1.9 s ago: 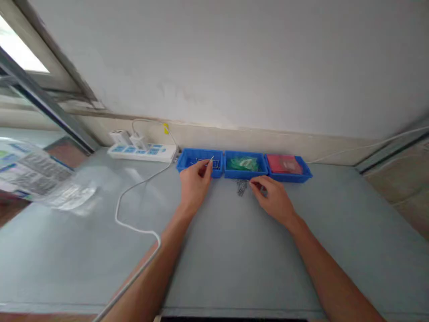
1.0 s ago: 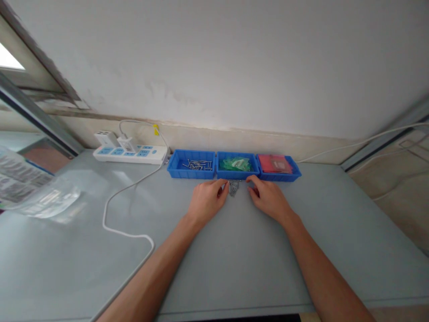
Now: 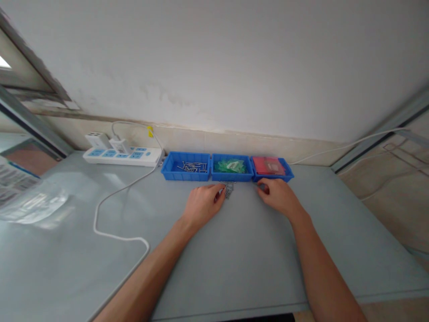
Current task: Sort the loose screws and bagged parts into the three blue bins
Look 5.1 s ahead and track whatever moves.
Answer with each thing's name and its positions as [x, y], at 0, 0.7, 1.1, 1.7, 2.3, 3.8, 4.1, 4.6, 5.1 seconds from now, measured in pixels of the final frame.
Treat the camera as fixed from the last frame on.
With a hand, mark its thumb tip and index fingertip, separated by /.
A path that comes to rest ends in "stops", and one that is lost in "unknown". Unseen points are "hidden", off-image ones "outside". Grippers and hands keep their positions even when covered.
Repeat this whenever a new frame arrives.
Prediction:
small silver screw: [258, 185] [237, 189] [231, 189] [205, 172] hidden hidden hidden hidden hidden
small silver screw: hidden hidden hidden hidden hidden hidden [237, 188] [235, 183] [207, 169]
left hand: [223, 191]/[226, 192] [229, 194]/[234, 185] [228, 192]/[230, 192] [204, 175]/[206, 170] [227, 195]/[227, 193] [211, 179]/[210, 175] [228, 194]/[227, 192] [229, 197]/[231, 188] [207, 174]/[205, 173]
right hand: [258, 188]/[256, 186] [236, 189]/[238, 188] [233, 191]/[232, 186] [238, 190]/[232, 186] [236, 190]/[234, 193] [236, 191]/[232, 189] [239, 188]/[236, 190] [235, 183]/[236, 181] [232, 188]/[229, 188]

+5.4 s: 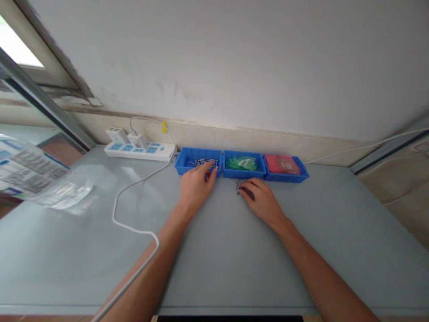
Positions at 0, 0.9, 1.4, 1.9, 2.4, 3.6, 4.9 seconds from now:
small silver screw: hidden [241, 186] [245, 182] [225, 170] hidden hidden hidden
left hand: [216, 169]/[215, 164] [234, 186]/[235, 184] [236, 190]/[241, 181] [224, 175]/[224, 173] [225, 178]/[226, 175] [241, 193]/[240, 191] [234, 187]/[236, 184]
right hand: [240, 190]/[237, 189] [246, 189]/[239, 188] [246, 184]/[250, 176] [245, 187]/[241, 183] [242, 190]/[237, 191] [244, 183]/[246, 176] [252, 186]/[249, 188]

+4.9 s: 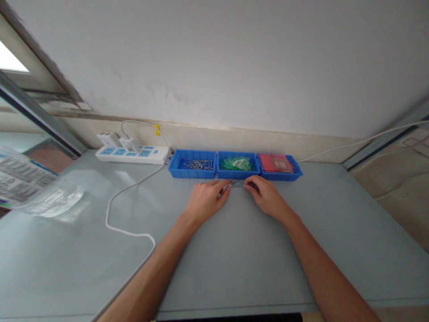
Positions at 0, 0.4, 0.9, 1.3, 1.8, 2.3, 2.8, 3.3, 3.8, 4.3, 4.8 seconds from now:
small silver screw: [243, 186] [243, 180] [238, 186] [213, 169] hidden hidden hidden hidden hidden hidden hidden
small silver screw: hidden hidden hidden hidden hidden [237, 181] [240, 183] [236, 185] [210, 165] hidden hidden
left hand: [228, 188]/[230, 185] [229, 187]/[231, 181] [234, 198]/[237, 193] [213, 172]/[212, 172] [221, 178]/[221, 175] [226, 183]/[226, 179] [229, 189]/[233, 180] [232, 190]/[231, 191] [209, 171]/[209, 164] [226, 190]/[229, 187] [227, 193]/[231, 187]
right hand: [246, 186]/[244, 188] [245, 180]/[243, 177] [240, 186]/[238, 180] [239, 187]/[236, 181] [240, 189]/[231, 188] [241, 184]/[236, 179] [241, 183]/[243, 173] [240, 185]/[240, 175] [251, 181]/[245, 177] [240, 191]/[233, 184] [239, 190]/[237, 191]

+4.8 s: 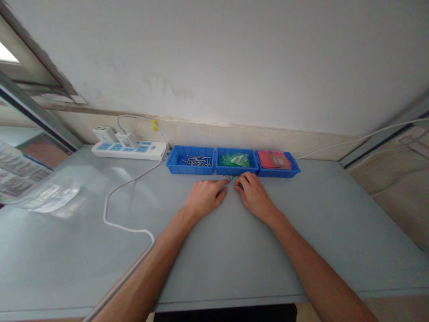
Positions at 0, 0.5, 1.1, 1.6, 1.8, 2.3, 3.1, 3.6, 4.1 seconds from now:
small silver screw: [235, 185] [239, 176] [234, 180] [207, 161] hidden hidden hidden hidden hidden
small silver screw: hidden hidden hidden hidden hidden [234, 184] [237, 184] [205, 162] hidden
left hand: [225, 189]/[229, 183] [229, 187]/[232, 182] [230, 184]/[227, 186] [208, 166]/[207, 163] [218, 175]/[220, 172] [222, 179]/[223, 175] [234, 194]/[234, 195] [204, 166]/[204, 162] [223, 182]/[227, 177]
right hand: [237, 186]/[235, 187] [239, 176]/[243, 172] [237, 178]/[239, 173] [234, 187]/[228, 183] [234, 187]/[228, 182] [236, 185]/[233, 187] [235, 178]/[236, 176] [235, 182]/[232, 180] [234, 186]/[228, 180]

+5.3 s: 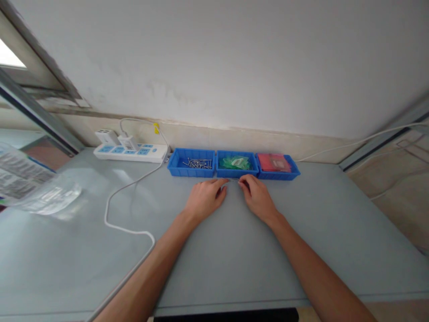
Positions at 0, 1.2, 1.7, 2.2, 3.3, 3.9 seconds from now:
small silver screw: [239, 182] [236, 185] [222, 171] hidden hidden hidden
small silver screw: hidden hidden hidden hidden [243, 178] [238, 189]
left hand: [225, 188]/[229, 182] [231, 191]/[231, 192] [220, 178]/[221, 179] [221, 179]/[222, 174] [228, 188]/[230, 184] [236, 197]/[234, 199]
right hand: [240, 183]/[237, 185] [238, 182]/[237, 178] [238, 181]/[237, 177] [235, 190]/[228, 182] [243, 178]/[245, 169] [238, 183]/[238, 170]

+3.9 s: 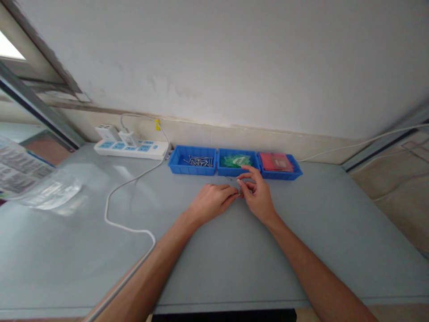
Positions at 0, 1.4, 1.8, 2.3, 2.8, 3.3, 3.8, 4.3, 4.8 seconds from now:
small silver screw: hidden hidden hidden [232, 182] [236, 184] [234, 183] [231, 181] [205, 160] hidden
left hand: [237, 196]/[235, 198] [221, 181]/[221, 180] [217, 185]/[221, 185] [229, 186]/[230, 187] [233, 187]/[234, 186] [230, 187]/[229, 188] [228, 183]/[227, 186] [206, 164]/[207, 162] [224, 180]/[230, 174]
right hand: [239, 182]/[240, 168] [231, 191]/[225, 184] [229, 194]/[225, 187] [234, 185]/[231, 183] [236, 184]/[237, 181] [235, 185]/[237, 179] [235, 184]/[236, 181] [234, 188]/[229, 187] [242, 182]/[236, 180]

